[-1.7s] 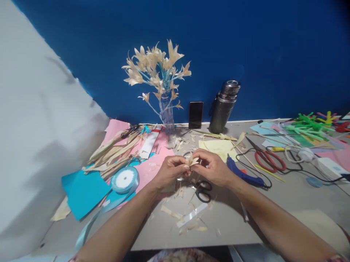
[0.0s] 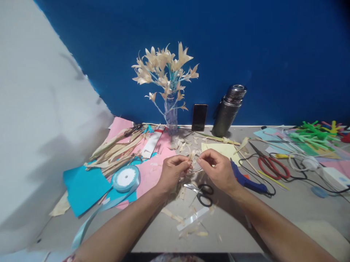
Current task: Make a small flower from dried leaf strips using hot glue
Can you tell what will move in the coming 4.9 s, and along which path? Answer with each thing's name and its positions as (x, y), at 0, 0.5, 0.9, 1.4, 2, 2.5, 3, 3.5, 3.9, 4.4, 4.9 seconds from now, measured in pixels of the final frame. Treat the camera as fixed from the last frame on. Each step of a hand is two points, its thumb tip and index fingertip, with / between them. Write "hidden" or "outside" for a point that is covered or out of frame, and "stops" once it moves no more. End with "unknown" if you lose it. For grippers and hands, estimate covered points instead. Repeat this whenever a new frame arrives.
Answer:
small dried leaf flower: (192, 156) (190, 156) (187, 158) (189, 158) (194, 162) (196, 167) (195, 167) (196, 168) (196, 168) (196, 168) (189, 159)
blue hot glue gun: (246, 181) (246, 181) (246, 181) (246, 181) (244, 181) (233, 183) (215, 182) (214, 182) (216, 181) (218, 181) (233, 172)
small dried leaf petal: (199, 156) (198, 157) (199, 157) (209, 150) hidden hidden hidden hidden hidden hidden hidden
left hand: (193, 162)/(190, 165) (192, 162)/(189, 165) (191, 161)/(188, 164) (193, 161)/(189, 164) (196, 166)/(192, 169) (195, 171)/(195, 174) (195, 171)/(195, 175) (197, 171)/(195, 175) (197, 171)/(195, 175) (198, 172)/(194, 175) (193, 163)/(189, 165)
right hand: (199, 160)/(201, 164) (199, 160)/(201, 162) (201, 159)/(202, 163) (214, 152)/(212, 155) (247, 186)/(243, 177) (238, 188)/(229, 176) (223, 188)/(225, 189) (223, 188)/(225, 189) (223, 189)/(226, 190) (223, 187)/(225, 189) (239, 178)/(238, 175)

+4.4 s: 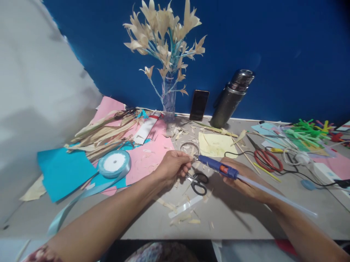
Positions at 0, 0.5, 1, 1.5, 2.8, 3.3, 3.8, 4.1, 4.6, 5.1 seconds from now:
small dried leaf flower: (192, 156) (185, 146) (179, 138) (176, 139) (183, 139) (186, 141) (187, 141) (188, 143) (188, 143) (191, 149)
blue hot glue gun: (219, 167) (231, 161) (239, 166) stops
small dried leaf petal: hidden hidden (201, 147) (182, 145) (187, 141) (190, 144) (196, 141) (193, 147) (194, 149) (193, 152)
left hand: (194, 159)/(190, 162) (189, 149)/(184, 152) (183, 143)/(178, 148) (179, 141)/(176, 148) (185, 143)/(183, 146) (190, 147)/(187, 150) (189, 149)/(189, 151) (190, 150)/(191, 154) (190, 149)/(189, 153) (192, 152)/(190, 156)
right hand: (221, 175)/(222, 178) (235, 168)/(233, 165) (204, 147)/(204, 151) (186, 146)/(186, 149) (187, 138)/(191, 141) (190, 140)/(193, 145) (197, 140)/(198, 141) (194, 148)/(197, 142) (195, 147)/(197, 149) (196, 148)/(196, 151)

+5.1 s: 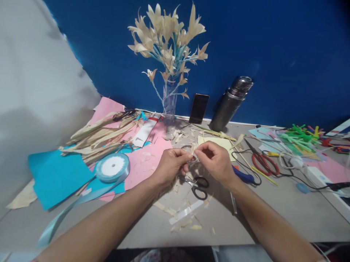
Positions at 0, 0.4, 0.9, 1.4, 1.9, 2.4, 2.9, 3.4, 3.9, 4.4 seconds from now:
small dried leaf flower: (193, 153) (193, 154) (193, 153) (191, 148) (194, 151) (196, 154) (197, 153) (196, 148) (193, 151) (187, 148)
left hand: (194, 156)/(191, 160) (194, 157)/(191, 160) (194, 157)/(191, 161) (194, 154)/(193, 158) (195, 156)/(193, 161) (195, 159)/(196, 164) (195, 158)/(196, 161) (196, 155)/(194, 159) (192, 155)/(193, 160) (183, 149)/(187, 151)
right hand: (198, 152)/(198, 155) (199, 152)/(198, 156) (198, 153)/(198, 157) (204, 153)/(205, 158) (198, 158)/(199, 160) (201, 159)/(200, 162) (200, 158)/(202, 164) (202, 156)/(203, 161) (202, 155)/(197, 155) (199, 156)/(195, 158)

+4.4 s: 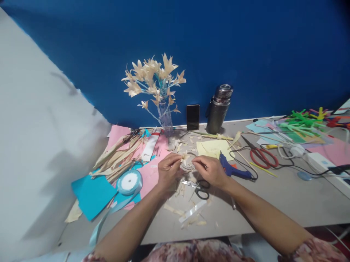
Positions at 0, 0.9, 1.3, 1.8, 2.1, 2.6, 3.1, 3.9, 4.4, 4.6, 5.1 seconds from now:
small dried leaf flower: (184, 158) (189, 160) (192, 161) (193, 161) (193, 161) (193, 160) (191, 160) (196, 163) (201, 161) (202, 161) (197, 166)
left hand: (181, 160)/(184, 160) (191, 163)/(189, 167) (192, 166)/(191, 169) (194, 165)/(193, 169) (195, 166)/(193, 169) (194, 166)/(192, 169) (192, 165)/(189, 167) (191, 164)/(192, 164) (185, 159)/(185, 163) (190, 163)/(190, 167) (195, 170)/(195, 172)
right hand: (195, 163)/(192, 165) (192, 166)/(192, 170) (189, 166)/(195, 166) (190, 166)/(196, 167) (190, 167)/(195, 167) (191, 167)/(196, 168) (193, 161)/(195, 164) (197, 159)/(200, 161) (205, 159)/(205, 160) (206, 158)/(205, 160) (199, 162)/(200, 165)

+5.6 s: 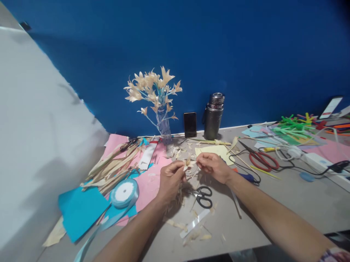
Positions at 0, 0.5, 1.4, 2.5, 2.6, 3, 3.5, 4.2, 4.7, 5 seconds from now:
small dried leaf flower: (189, 164) (174, 152) (175, 152) (193, 167) (193, 167) (193, 162) (190, 167) (191, 165) (191, 167) (188, 164)
left hand: (189, 166)/(189, 171) (179, 157)/(179, 161) (179, 158)/(177, 161) (195, 172)/(192, 172) (195, 173)/(193, 172) (183, 161)/(181, 173) (194, 172)/(190, 170) (194, 170)/(194, 171) (192, 169)/(195, 171) (187, 168)/(187, 172)
right hand: (198, 159)/(198, 164) (196, 160)/(199, 165) (203, 156)/(203, 158) (193, 171)/(192, 169) (193, 171)/(192, 169) (193, 168)/(195, 166) (194, 170)/(191, 158) (195, 172)/(190, 161) (195, 172)/(189, 162) (193, 168)/(191, 167)

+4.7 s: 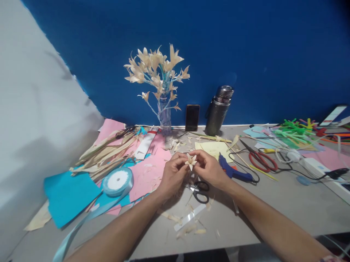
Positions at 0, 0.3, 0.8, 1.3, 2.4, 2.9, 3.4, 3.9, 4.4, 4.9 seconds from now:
small dried leaf flower: (191, 162) (188, 158) (190, 159) (189, 160) (134, 122) outside (162, 142) (173, 156) stops
left hand: (192, 164)/(195, 166) (187, 162)/(187, 166) (194, 165)/(189, 168) (192, 164)/(188, 169) (146, 131)/(141, 133) outside (166, 151)/(162, 157) (174, 163)/(176, 165) (179, 162)/(176, 167) (178, 162)/(175, 169)
right hand: (194, 167)/(189, 156) (192, 163)/(191, 161) (192, 164)/(191, 166) (192, 165)/(191, 168) (228, 134)/(225, 148) unknown

